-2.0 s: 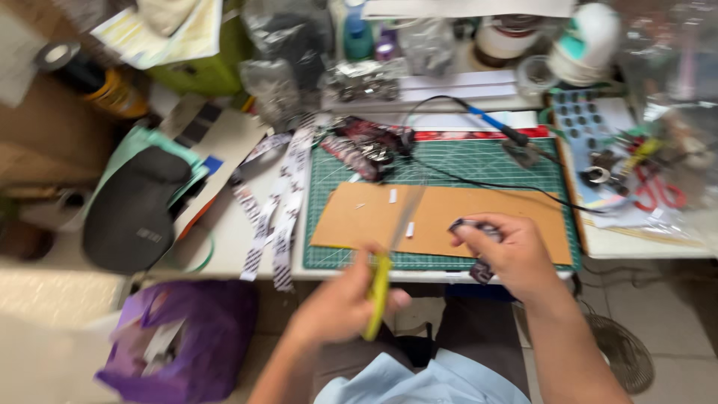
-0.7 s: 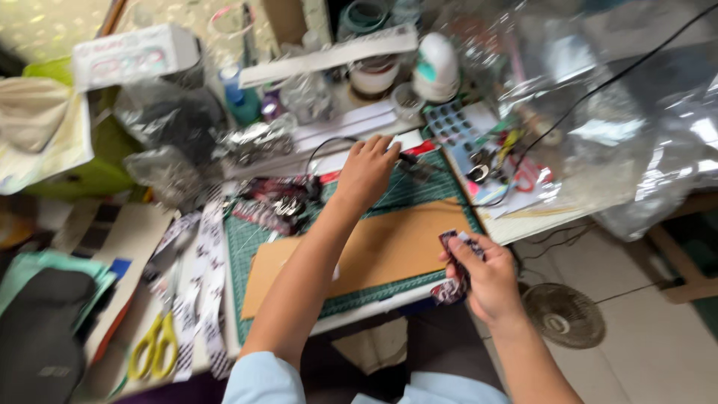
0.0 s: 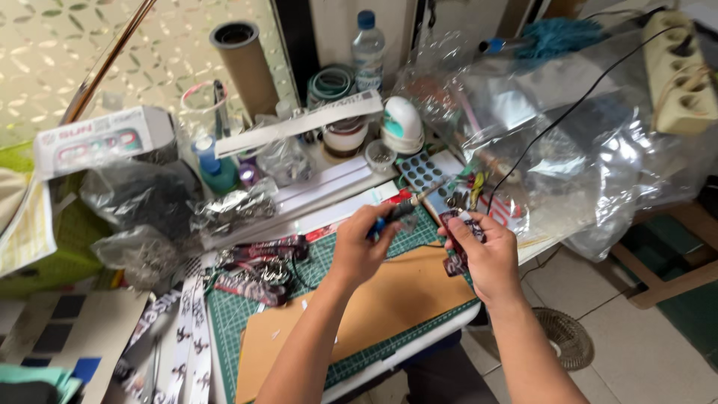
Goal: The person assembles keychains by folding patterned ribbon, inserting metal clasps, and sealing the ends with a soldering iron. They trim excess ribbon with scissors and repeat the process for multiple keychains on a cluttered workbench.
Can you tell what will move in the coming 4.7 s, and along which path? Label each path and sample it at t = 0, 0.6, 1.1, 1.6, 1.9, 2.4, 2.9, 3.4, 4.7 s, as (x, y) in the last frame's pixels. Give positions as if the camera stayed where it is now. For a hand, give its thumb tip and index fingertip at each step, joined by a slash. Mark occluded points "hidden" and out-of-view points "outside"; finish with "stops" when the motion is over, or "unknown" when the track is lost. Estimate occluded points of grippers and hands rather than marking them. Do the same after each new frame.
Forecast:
dark red patterned ribbon strip: (458, 241) (492, 235) (489, 240) (488, 241) (487, 244) (482, 266) (479, 271) (476, 275) (478, 276)
blue-handled soldering iron: (395, 214) (427, 226) (430, 233) (433, 234) (434, 235) (435, 238) stops
left hand: (400, 226)/(392, 208) (419, 234)/(424, 225) (423, 242)/(425, 229) (426, 244)/(429, 232) (427, 245)/(430, 234) stops
right hand: (455, 224)/(451, 220) (475, 224)/(473, 219) (477, 226)/(473, 220) (475, 228)/(471, 224) (471, 231)/(468, 227) (482, 232)/(478, 234) (478, 236)/(474, 234) (474, 239)/(468, 239) (485, 234)/(481, 235)

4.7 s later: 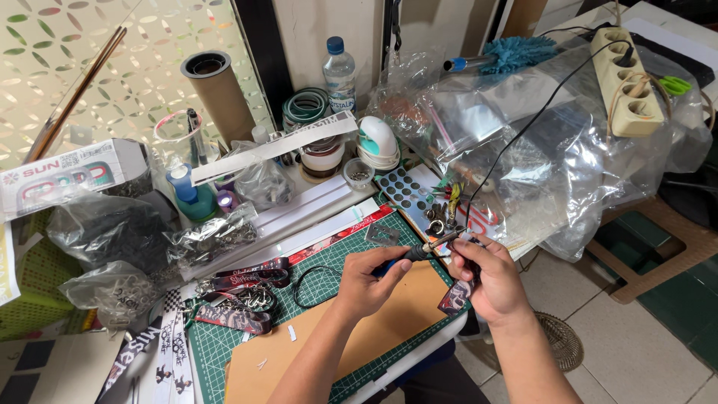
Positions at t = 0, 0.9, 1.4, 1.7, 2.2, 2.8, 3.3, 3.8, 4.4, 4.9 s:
dark red patterned ribbon strip: (459, 286) (461, 286) (461, 287) (459, 290) (455, 294) (456, 292) (457, 292) (454, 289) (406, 289) (416, 296)
blue-handled soldering iron: (414, 254) (415, 254) (414, 255) (415, 255) (413, 252) (414, 254) (416, 255) (413, 254) (364, 233) (384, 239)
left hand: (409, 263)/(408, 250) (411, 265)/(409, 251) (409, 264)/(407, 250) (411, 264)/(409, 251) (409, 262)/(406, 249) (410, 264)/(407, 249) (412, 265)/(409, 249) (410, 265)/(408, 250) (386, 254)/(374, 231) (387, 250)/(384, 234)
right hand: (462, 243)/(458, 245) (467, 241)/(463, 245) (465, 243)/(462, 245) (462, 246)/(453, 245) (455, 252)/(445, 251) (459, 248)/(451, 246) (464, 242)/(460, 251) (464, 238)/(457, 243) (403, 266)/(401, 260) (432, 255)/(424, 255)

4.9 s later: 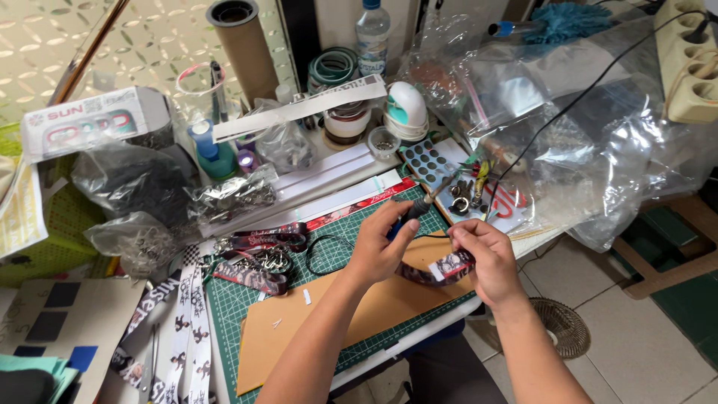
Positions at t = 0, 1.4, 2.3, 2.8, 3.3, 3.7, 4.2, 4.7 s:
dark red patterned ribbon strip: (440, 273) (454, 299) (457, 305) (458, 307) (458, 307) (459, 307) (459, 307) (458, 293)
blue-handled soldering iron: (414, 211) (438, 230) (439, 234) (439, 232) (440, 234) (441, 235) (441, 236) (432, 223)
left hand: (416, 223)/(414, 206) (431, 238)/(436, 228) (432, 242)/(437, 232) (430, 240)/(436, 230) (433, 244)/(436, 233) (433, 247)/(437, 233) (434, 246)/(438, 234) (425, 234)/(432, 225)
right hand: (461, 232)/(452, 231) (493, 224)/(481, 227) (491, 231)/(482, 233) (484, 238)/(475, 238) (488, 235)/(479, 235) (494, 231)/(485, 236) (495, 230)/(487, 235) (498, 225)/(492, 223)

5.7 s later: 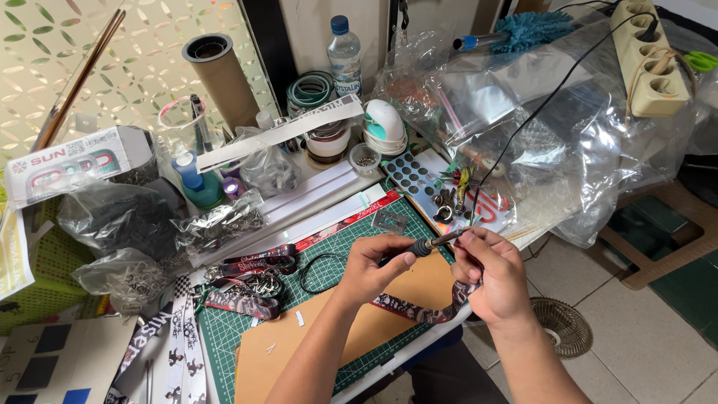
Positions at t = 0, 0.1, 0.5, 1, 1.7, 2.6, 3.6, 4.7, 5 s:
dark red patterned ribbon strip: (440, 315) (440, 315) (441, 317) (441, 318) (441, 319) (439, 324) (465, 305) (430, 346) (421, 354)
blue-handled soldering iron: (420, 248) (420, 248) (420, 249) (419, 250) (419, 248) (416, 247) (391, 205) (360, 242) (360, 242)
left hand: (413, 259)/(417, 246) (413, 259)/(417, 247) (414, 260)/(417, 246) (413, 261)/(417, 247) (413, 260)/(417, 247) (410, 257)/(413, 245) (385, 212)/(393, 199) (369, 322)/(351, 303) (374, 333)/(369, 326)
right hand: (469, 237)/(463, 242) (471, 237)/(463, 240) (470, 238)/(463, 242) (470, 241)/(461, 241) (468, 239)/(460, 243) (458, 251)/(448, 251) (485, 270)/(477, 267) (447, 315)/(442, 304) (422, 327)/(411, 320)

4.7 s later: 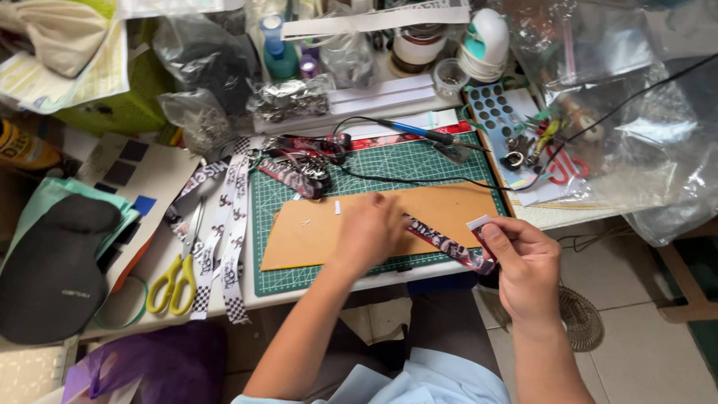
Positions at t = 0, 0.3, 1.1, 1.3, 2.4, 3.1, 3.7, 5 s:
dark red patterned ribbon strip: (460, 254) (446, 261) (404, 265) (407, 259) (407, 260) (391, 235) (407, 265) (408, 265)
left hand: (407, 217)/(396, 196) (408, 231)/(406, 223) (396, 256)/(399, 254) (396, 263)/(392, 239) (390, 260)/(393, 252) (341, 217)/(343, 207) (394, 268)/(396, 260) (398, 274)/(400, 262)
right hand: (490, 231)/(488, 221) (460, 236)/(451, 227) (409, 271)/(406, 260) (412, 268)/(409, 256) (410, 268)/(409, 256) (434, 260)/(431, 248) (407, 271)/(414, 262) (408, 280)/(413, 270)

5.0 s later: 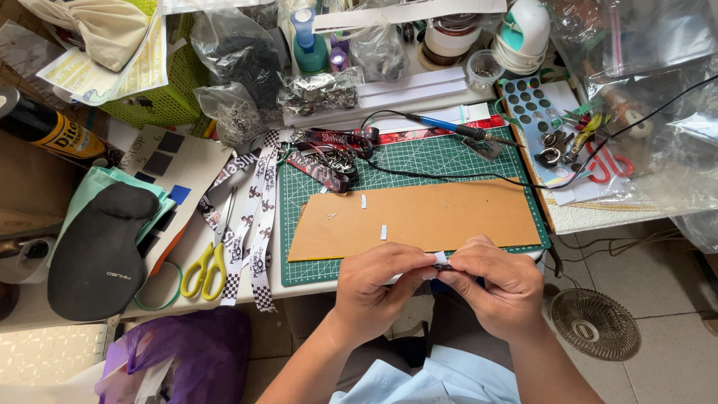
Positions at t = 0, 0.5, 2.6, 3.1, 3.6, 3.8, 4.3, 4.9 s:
dark red patterned ribbon strip: (441, 261) (437, 265) (428, 289) (440, 278) (438, 268) (468, 278) (489, 287) (449, 248)
right hand: (440, 276)/(446, 266) (441, 282)/(440, 269) (457, 287)/(457, 285) (468, 278)/(467, 276) (463, 265)/(461, 258) (483, 267)/(482, 262) (503, 275)/(500, 265) (456, 236)/(450, 228)

